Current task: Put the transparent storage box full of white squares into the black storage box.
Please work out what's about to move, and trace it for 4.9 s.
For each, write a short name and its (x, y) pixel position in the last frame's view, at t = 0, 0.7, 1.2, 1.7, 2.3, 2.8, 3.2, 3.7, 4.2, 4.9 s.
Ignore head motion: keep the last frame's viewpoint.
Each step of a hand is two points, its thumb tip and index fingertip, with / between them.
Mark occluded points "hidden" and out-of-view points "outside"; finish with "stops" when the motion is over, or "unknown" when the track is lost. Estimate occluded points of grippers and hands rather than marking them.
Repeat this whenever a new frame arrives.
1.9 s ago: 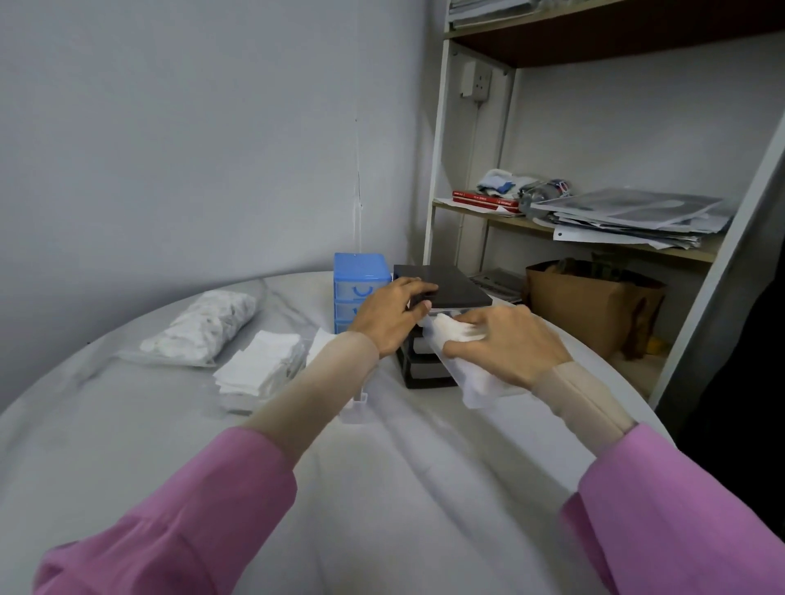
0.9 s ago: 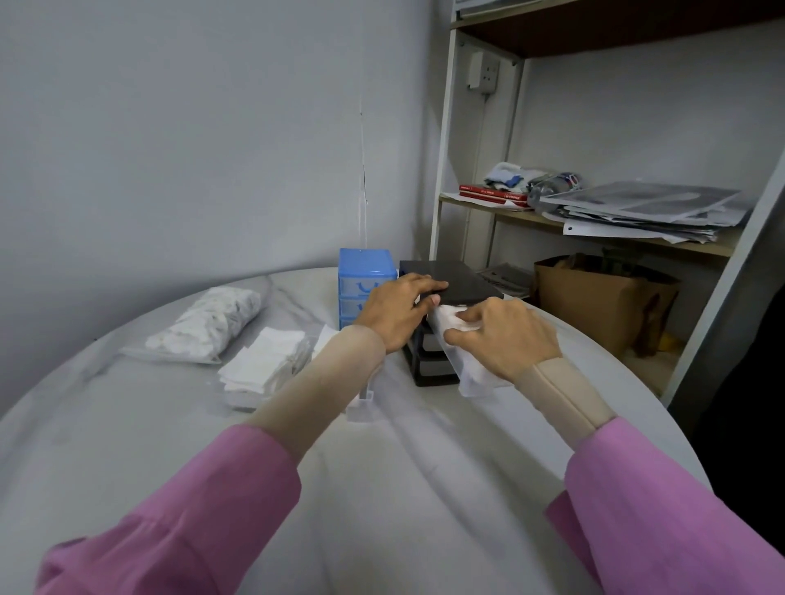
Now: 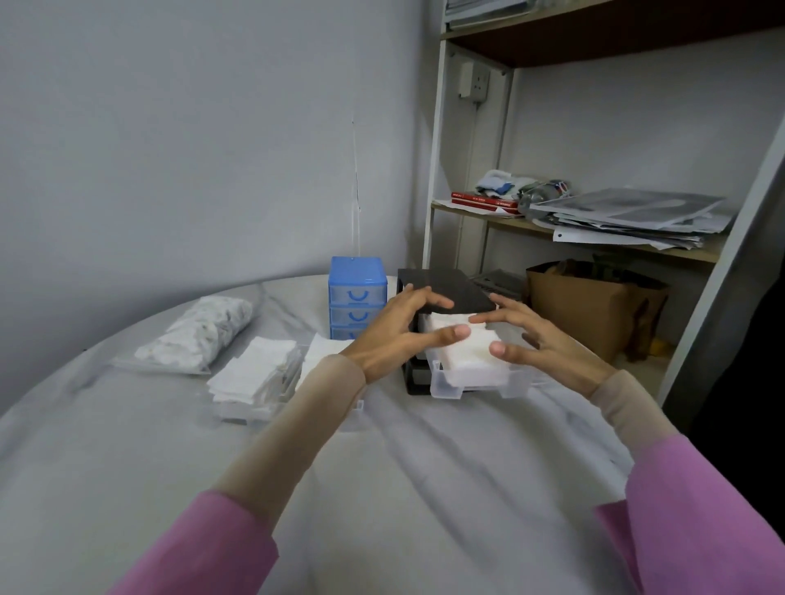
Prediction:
clear drawer of white squares: (470, 355) (467, 345) (462, 338) (454, 331) (449, 328) (449, 327) (446, 327) (439, 309) stops
clear drawer of white squares: (324, 372) (324, 372) (324, 372) (324, 372) (324, 372) (324, 372) (324, 372) (324, 372) (324, 372) (349, 389)
black storage box: (444, 328) (444, 328) (444, 328) (437, 325) (441, 327) (441, 326) (441, 328) (437, 313) stops
left hand: (476, 334)/(464, 305) (448, 375)/(451, 317) (446, 364)/(452, 317) (438, 346)/(449, 309) (434, 333)/(444, 314) (436, 333)/(430, 293) (421, 323)/(420, 293) (413, 316)/(424, 278) (394, 320)/(409, 287) (329, 380)/(353, 369)
right hand: (483, 354)/(464, 320) (475, 374)/(458, 318) (470, 360)/(467, 320) (459, 341)/(462, 318) (466, 331)/(464, 324) (468, 330)/(479, 310) (469, 322)/(473, 309) (466, 306)/(466, 291) (466, 318)/(467, 296) (373, 391)/(376, 380)

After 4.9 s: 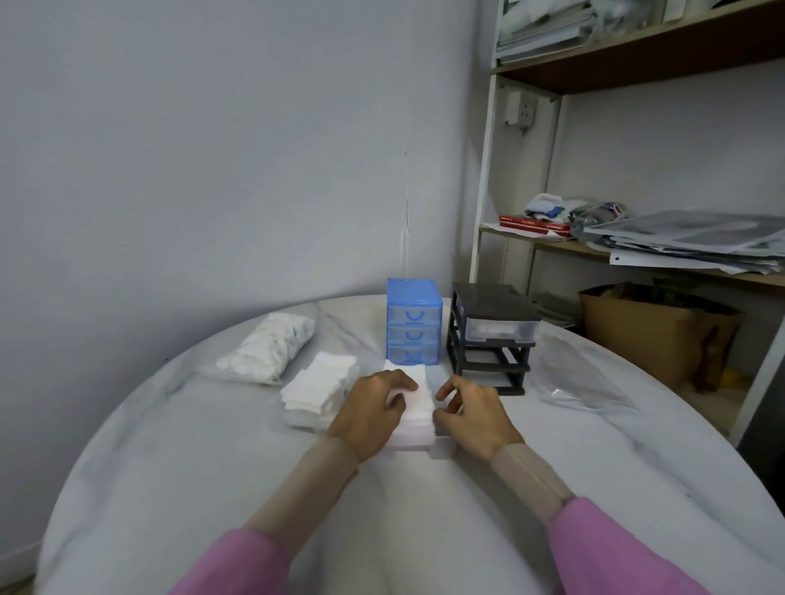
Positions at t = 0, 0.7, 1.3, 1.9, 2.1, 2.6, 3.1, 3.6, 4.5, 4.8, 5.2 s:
clear drawer of white squares: (411, 405) (473, 417) (492, 419) (517, 395) (518, 389) (512, 380) (512, 379) (510, 377) stops
left hand: (392, 395)/(413, 386) (418, 398)/(435, 375) (443, 329)/(462, 314) (464, 316)/(490, 292) (466, 319)/(492, 292) (466, 321)/(494, 292) (466, 319)/(493, 293) (469, 317)/(494, 295) (465, 320)/(493, 294) (490, 325)/(463, 291) (516, 410)/(492, 349)
right hand: (434, 408)/(435, 397) (444, 436)/(458, 382) (457, 419)/(463, 381) (484, 400)/(500, 358) (483, 394)/(500, 351) (480, 374)/(490, 356) (475, 366)/(504, 352) (474, 364)/(505, 355) (484, 340)/(505, 346) (516, 342)/(515, 343) (526, 405)/(507, 354)

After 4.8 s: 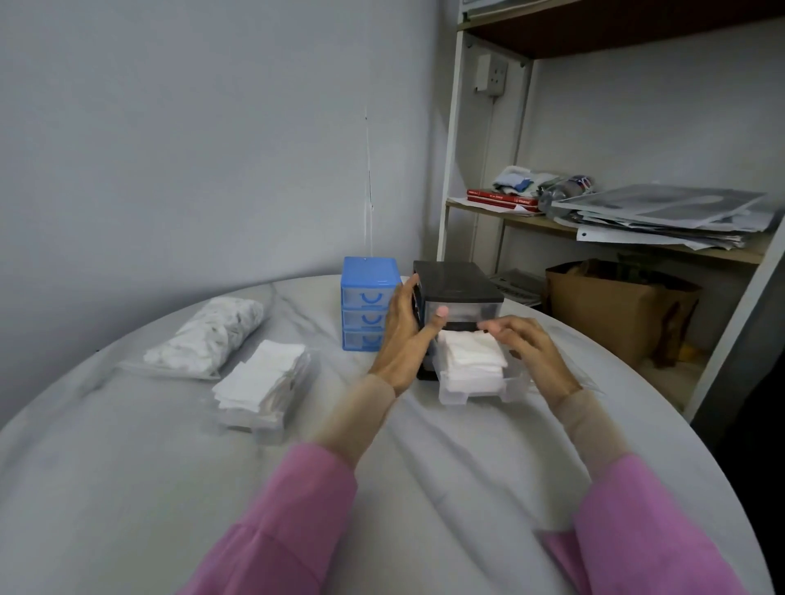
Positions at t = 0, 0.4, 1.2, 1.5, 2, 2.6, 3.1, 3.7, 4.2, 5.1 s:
clear drawer of white squares: (473, 362) (471, 362) (462, 353) (460, 353) (459, 352) (456, 351) (455, 349) (456, 346) stops
left hand: (449, 308)/(421, 271) (474, 401)/(452, 334) (462, 373)/(451, 330) (455, 366)/(447, 331) (447, 354)/(445, 339) (436, 345)/(446, 336) (437, 342)/(445, 335) (432, 335)/(414, 304) (424, 344)/(420, 328) (254, 366)/(252, 350)
right hand: (477, 326)/(476, 327) (484, 395)/(467, 339) (465, 374)/(468, 328) (466, 368)/(466, 329) (469, 360)/(467, 332) (473, 352)/(465, 339) (473, 351)/(462, 337) (472, 342)/(490, 335) (479, 350)/(494, 338) (278, 386)/(303, 372)

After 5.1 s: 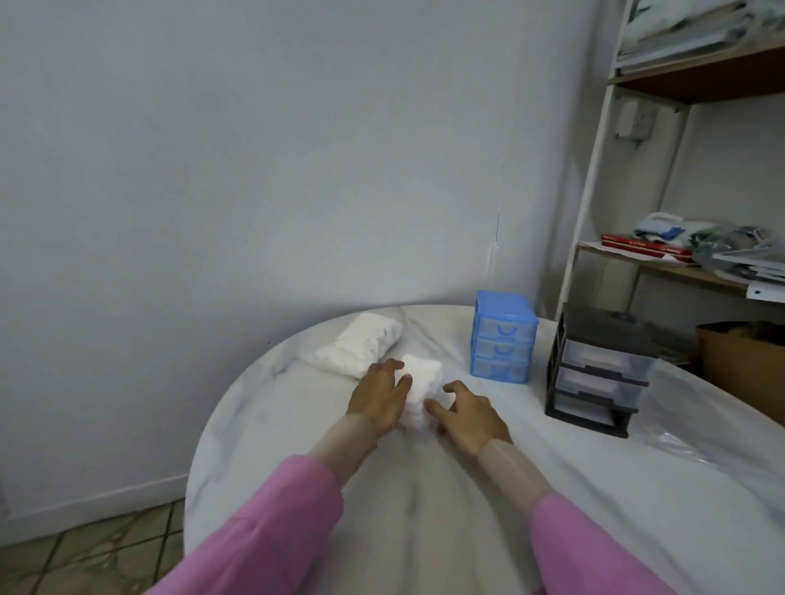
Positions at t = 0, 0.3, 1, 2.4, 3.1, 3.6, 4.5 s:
clear drawer of white squares: (417, 389) (438, 406) (587, 450) (595, 449) stops
left hand: (406, 374)/(401, 361) (409, 377)/(413, 363) (537, 433)/(559, 411) (563, 393)/(548, 369) (563, 391)/(557, 377) (563, 414)/(575, 402) (620, 449)/(583, 405)
right hand: (424, 395)/(440, 388) (458, 410)/(470, 400) (610, 455)/(621, 447) (617, 408)/(632, 395) (619, 410)/(624, 403) (624, 435)/(606, 421) (625, 507)/(593, 415)

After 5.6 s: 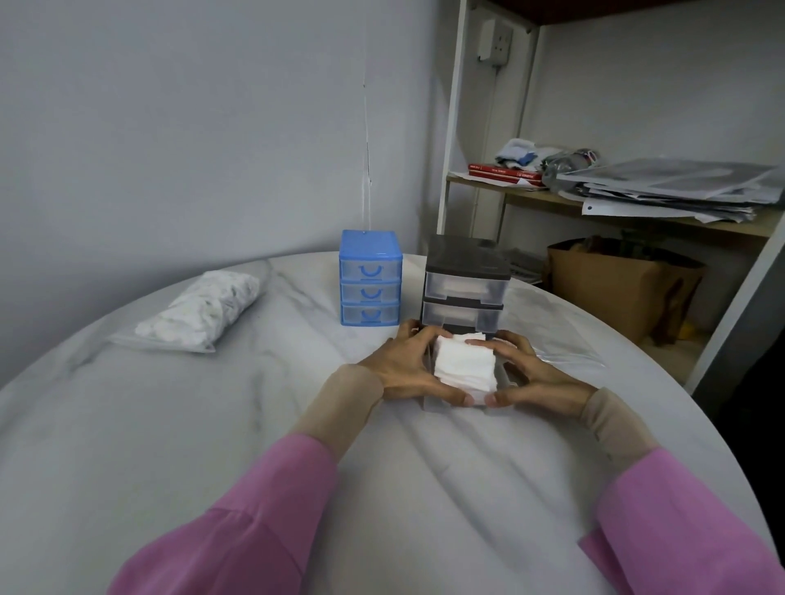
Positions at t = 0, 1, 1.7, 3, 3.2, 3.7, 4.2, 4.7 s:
clear drawer of white squares: (465, 368) (461, 363) (461, 355) (461, 349) (460, 349) (459, 347) (457, 344) (448, 333)
left hand: (464, 399)/(451, 335) (460, 393)/(455, 333) (465, 376)/(451, 338) (452, 352)/(449, 340) (449, 350)/(448, 335) (445, 344)/(427, 329) (436, 329)/(426, 314) (435, 319)/(421, 309)
right hand: (478, 404)/(466, 344) (468, 396)/(471, 328) (469, 373)/(464, 342) (475, 351)/(467, 351) (475, 352)/(467, 348) (474, 347)/(492, 334) (474, 337)/(499, 318) (464, 325)/(486, 314)

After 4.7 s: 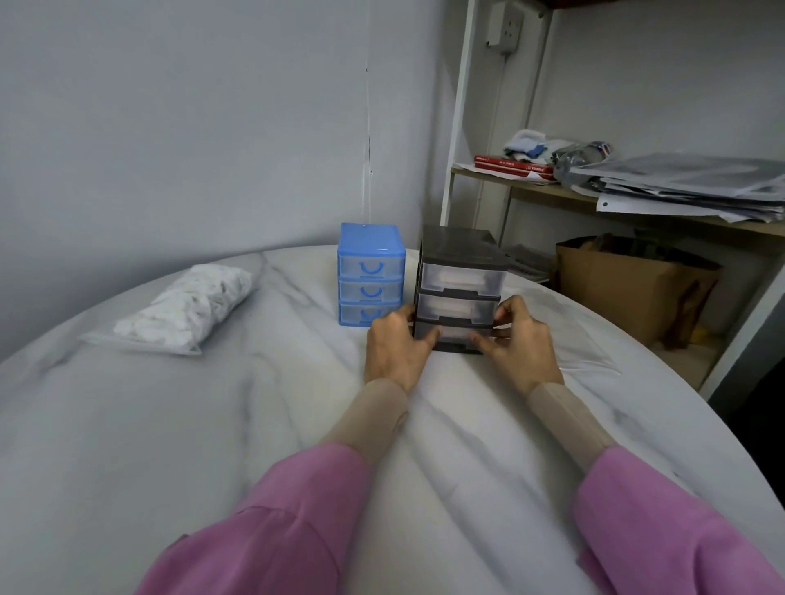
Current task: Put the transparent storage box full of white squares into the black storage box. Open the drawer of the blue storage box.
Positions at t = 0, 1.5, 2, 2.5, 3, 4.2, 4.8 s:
plastic bag of cotton balls: (185, 308) (185, 308) (185, 308) (185, 312) (228, 340) stops
blue storage box: (370, 275) (370, 275) (370, 275) (370, 275) (370, 275) (362, 275) (358, 307)
left hand: (440, 322)/(425, 310) (279, 357)/(298, 341) (127, 326)/(128, 291) (141, 333)/(152, 317) (242, 357)/(227, 374) (335, 248)/(346, 255) (309, 301)/(327, 272)
right hand: (471, 328)/(494, 317) (349, 375)/(332, 372) (216, 355)/(224, 331) (213, 340)/(223, 323) (307, 367)/(293, 355) (352, 265)/(381, 230) (388, 311)/(382, 284)

